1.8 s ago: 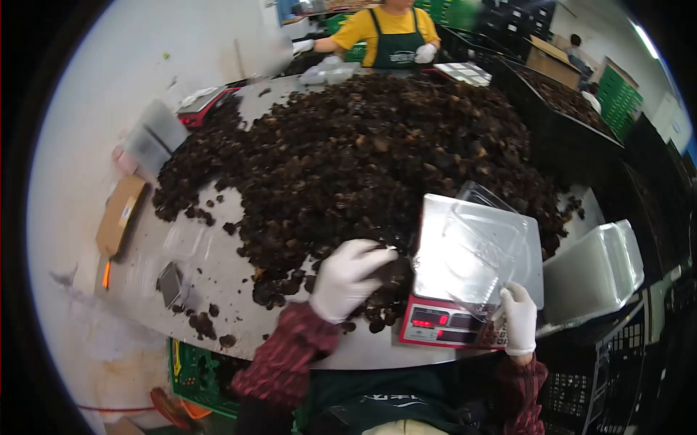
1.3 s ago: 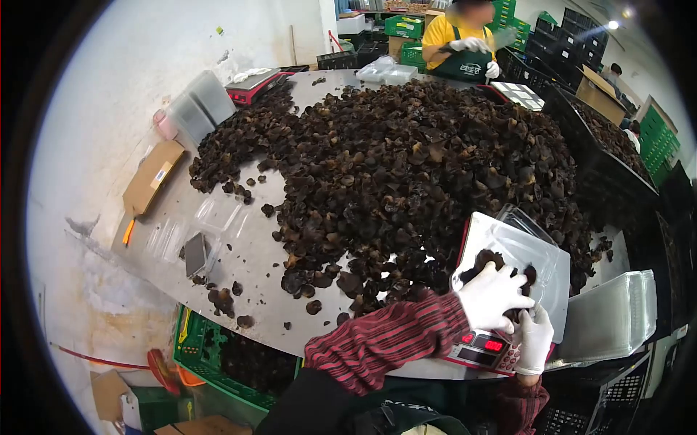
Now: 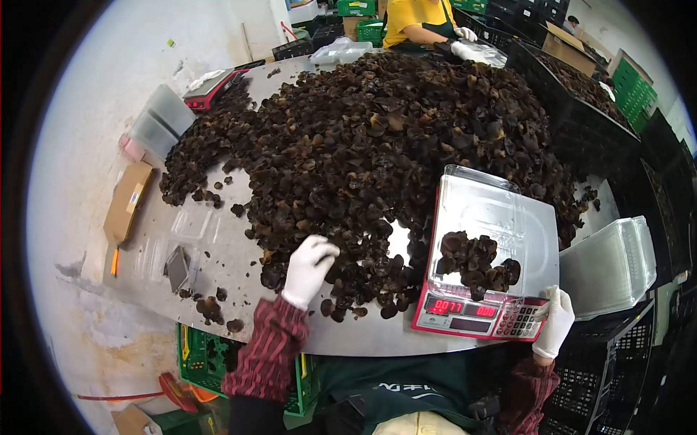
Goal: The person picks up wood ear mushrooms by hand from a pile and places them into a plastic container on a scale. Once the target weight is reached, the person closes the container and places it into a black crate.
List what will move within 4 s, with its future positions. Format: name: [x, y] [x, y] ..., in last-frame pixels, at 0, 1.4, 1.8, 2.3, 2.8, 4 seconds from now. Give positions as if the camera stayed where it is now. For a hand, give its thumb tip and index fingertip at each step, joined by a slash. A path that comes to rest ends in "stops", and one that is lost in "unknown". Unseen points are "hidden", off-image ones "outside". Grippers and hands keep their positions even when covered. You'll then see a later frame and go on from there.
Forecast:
handful of wood ear mushrooms: [335, 257] [485, 248] [462, 252] stops
left hand: [335, 262]/[337, 255] [501, 297]/[523, 265] [348, 261]/[355, 244] [485, 261]/[498, 237] [373, 254]/[385, 242] [347, 250]/[352, 243]
right hand: [555, 287]/[547, 291] [519, 271]/[516, 269] [536, 279]/[532, 279] [528, 275]/[524, 274] [539, 281]/[535, 281] [547, 288]/[541, 289]

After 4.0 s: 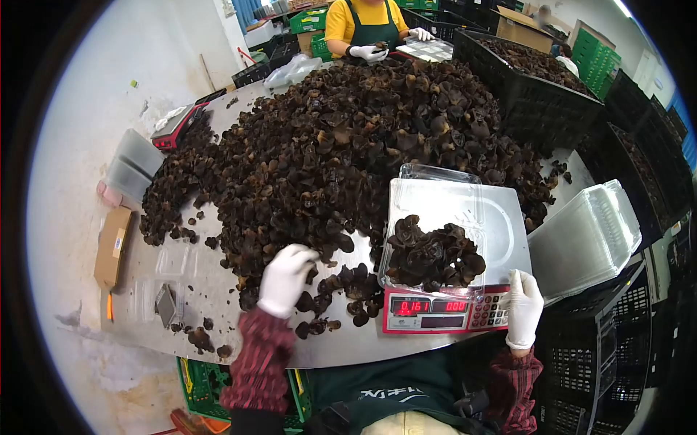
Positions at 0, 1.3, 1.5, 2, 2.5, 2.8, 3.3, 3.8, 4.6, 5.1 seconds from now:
clear plastic clamshell container: [433, 234] [433, 232] [432, 233] [432, 235] [432, 235] [432, 235] [439, 243] [448, 261] [446, 265] hidden
handful of wood ear mushrooms: [436, 261] [436, 261] [436, 261] [436, 261] [436, 261] [436, 261] [449, 263] [446, 267] [448, 268] hidden
left hand: [306, 267]/[309, 260] [407, 252]/[435, 238] [417, 260]/[447, 244] [325, 270]/[326, 266] [261, 333]/[259, 320] [327, 305]/[327, 293] [425, 235]/[429, 223] [387, 240]/[388, 214] [387, 299]/[380, 283] [433, 380]/[452, 377]
right hand: [514, 273]/[508, 275] [480, 271]/[473, 271] [484, 271]/[479, 269] [508, 267]/[497, 273] [515, 267]/[506, 269] [520, 274]/[510, 279] [447, 284]/[467, 291] [508, 274]/[478, 301] [482, 305]/[476, 316] [658, 377]/[652, 387]

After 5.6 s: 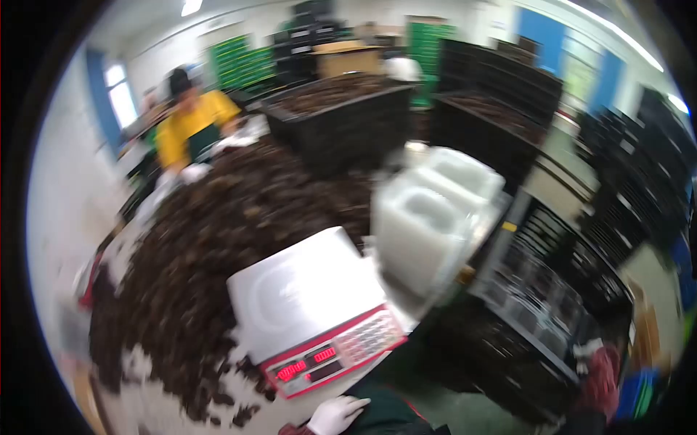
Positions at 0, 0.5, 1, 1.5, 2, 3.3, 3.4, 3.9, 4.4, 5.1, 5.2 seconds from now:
left hand: [362, 411]/[368, 400] [358, 407]/[363, 398] [268, 265]/[270, 250] [352, 208]/[345, 184] [248, 250]/[250, 237] [267, 268]/[269, 265] [260, 272]/[263, 268] [215, 313]/[220, 301] [177, 311]/[171, 288] [186, 327]/[184, 307] [187, 334]/[186, 313]
right hand: [579, 343]/[585, 348] [597, 292]/[599, 294] [428, 218]/[435, 208] [409, 234]/[419, 227] [410, 232]/[423, 228] [409, 230]/[419, 226] [410, 230]/[420, 227] [409, 226]/[418, 225] [411, 223]/[424, 226] [421, 220]/[437, 224] [420, 220]/[435, 225]

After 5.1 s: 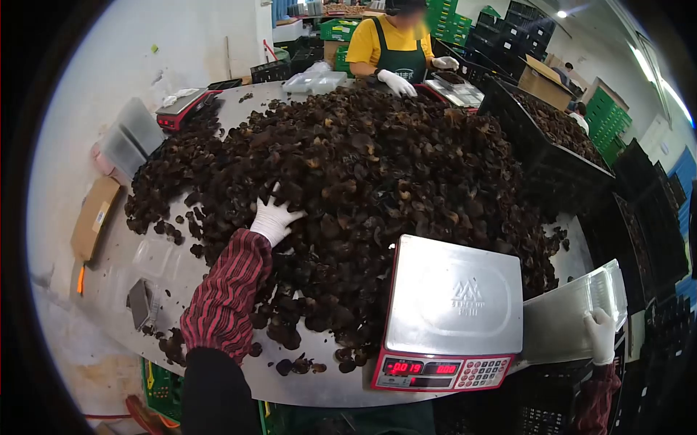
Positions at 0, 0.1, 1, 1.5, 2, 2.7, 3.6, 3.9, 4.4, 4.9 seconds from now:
clear plastic clamshell container: [601, 298] [603, 298] [604, 297] [604, 297] [606, 297] [606, 298] [607, 298] [602, 298] [604, 295] [589, 267]
left hand: [290, 233]/[304, 213] [289, 244]/[305, 222] [295, 326]/[296, 311] [279, 262]/[284, 260] [317, 266]/[305, 261] [306, 239]/[301, 234] [256, 305]/[257, 301] [184, 398]/[185, 397] [228, 351]/[222, 336] [325, 333]/[333, 321]
right hand: [587, 314]/[590, 324] [587, 313]/[590, 324] [586, 313]/[588, 323] [586, 313]/[588, 323] [587, 313]/[590, 326] [587, 312]/[590, 325] [587, 315]/[588, 320] [588, 311]/[590, 319] [590, 317]/[594, 321] [555, 338]/[558, 340]

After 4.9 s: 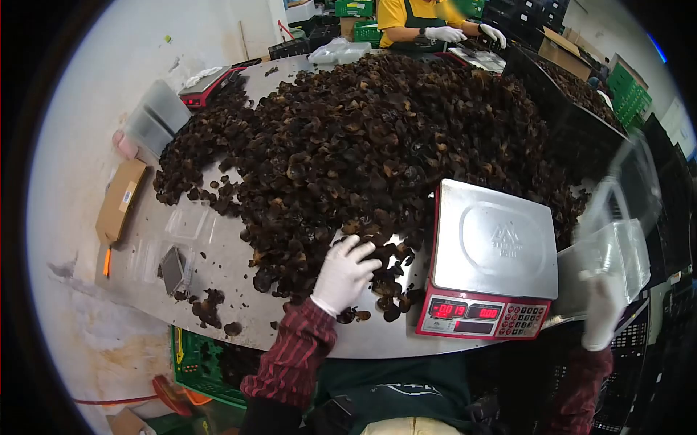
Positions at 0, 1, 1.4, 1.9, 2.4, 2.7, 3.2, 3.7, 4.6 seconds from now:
clear plastic clamshell container: [615, 212] [504, 229] stops
brown wood ear mushroom piece: hidden hidden hidden [374, 215] [258, 292] hidden hidden hidden hidden
left hand: [371, 277]/[379, 263] [355, 232]/[360, 217] [338, 217]/[344, 205] [374, 229]/[375, 224] [249, 288]/[252, 283] [224, 332]/[213, 312] [394, 297]/[394, 277] [340, 279]/[327, 256] [356, 263]/[354, 258]
right hand: [590, 277]/[593, 279] [370, 348]/[372, 336] [369, 342]/[373, 335] [369, 341]/[377, 339] [370, 342]/[376, 339] [371, 340]/[375, 337] [373, 338]/[376, 333] stops

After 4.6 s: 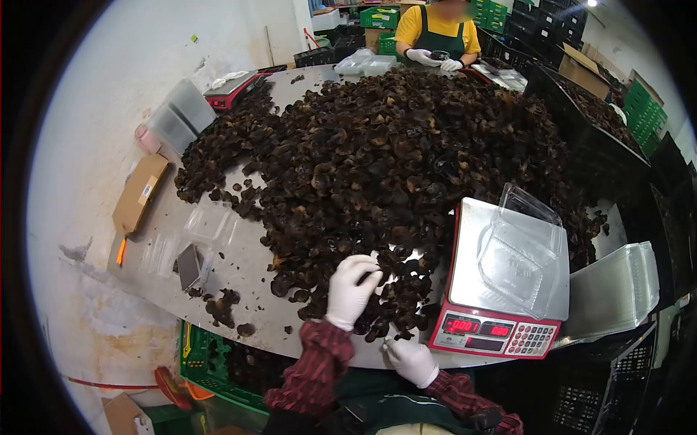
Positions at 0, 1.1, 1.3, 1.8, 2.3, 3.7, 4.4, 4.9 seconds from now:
left hand: [375, 275]/[374, 270] [257, 301]/[255, 286] [271, 322]/[261, 295] [393, 331]/[396, 304] [355, 306]/[348, 292] [334, 290]/[333, 279] [352, 318]/[363, 311] [255, 299]/[248, 289]

